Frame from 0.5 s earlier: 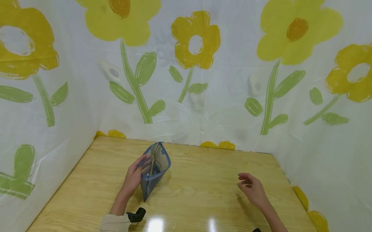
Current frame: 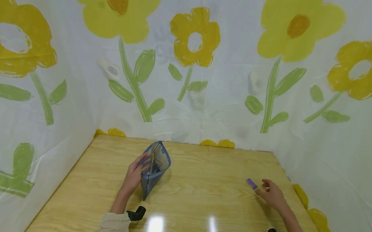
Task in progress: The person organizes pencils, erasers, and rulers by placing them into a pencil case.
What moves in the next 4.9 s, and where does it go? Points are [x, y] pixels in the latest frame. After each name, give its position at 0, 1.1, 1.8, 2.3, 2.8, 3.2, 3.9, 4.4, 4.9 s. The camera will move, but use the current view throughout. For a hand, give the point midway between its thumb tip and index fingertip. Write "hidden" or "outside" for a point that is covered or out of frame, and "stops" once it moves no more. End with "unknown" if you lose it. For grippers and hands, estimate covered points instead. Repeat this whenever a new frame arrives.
purple eraser: [252, 184] [250, 186] [243, 181] [226, 178] [206, 173] [192, 170] [169, 162] [156, 162] [151, 165]
right hand: [259, 186] [250, 189] [243, 184] [226, 181] [206, 177] [192, 173] [169, 165] [157, 166] [153, 168]

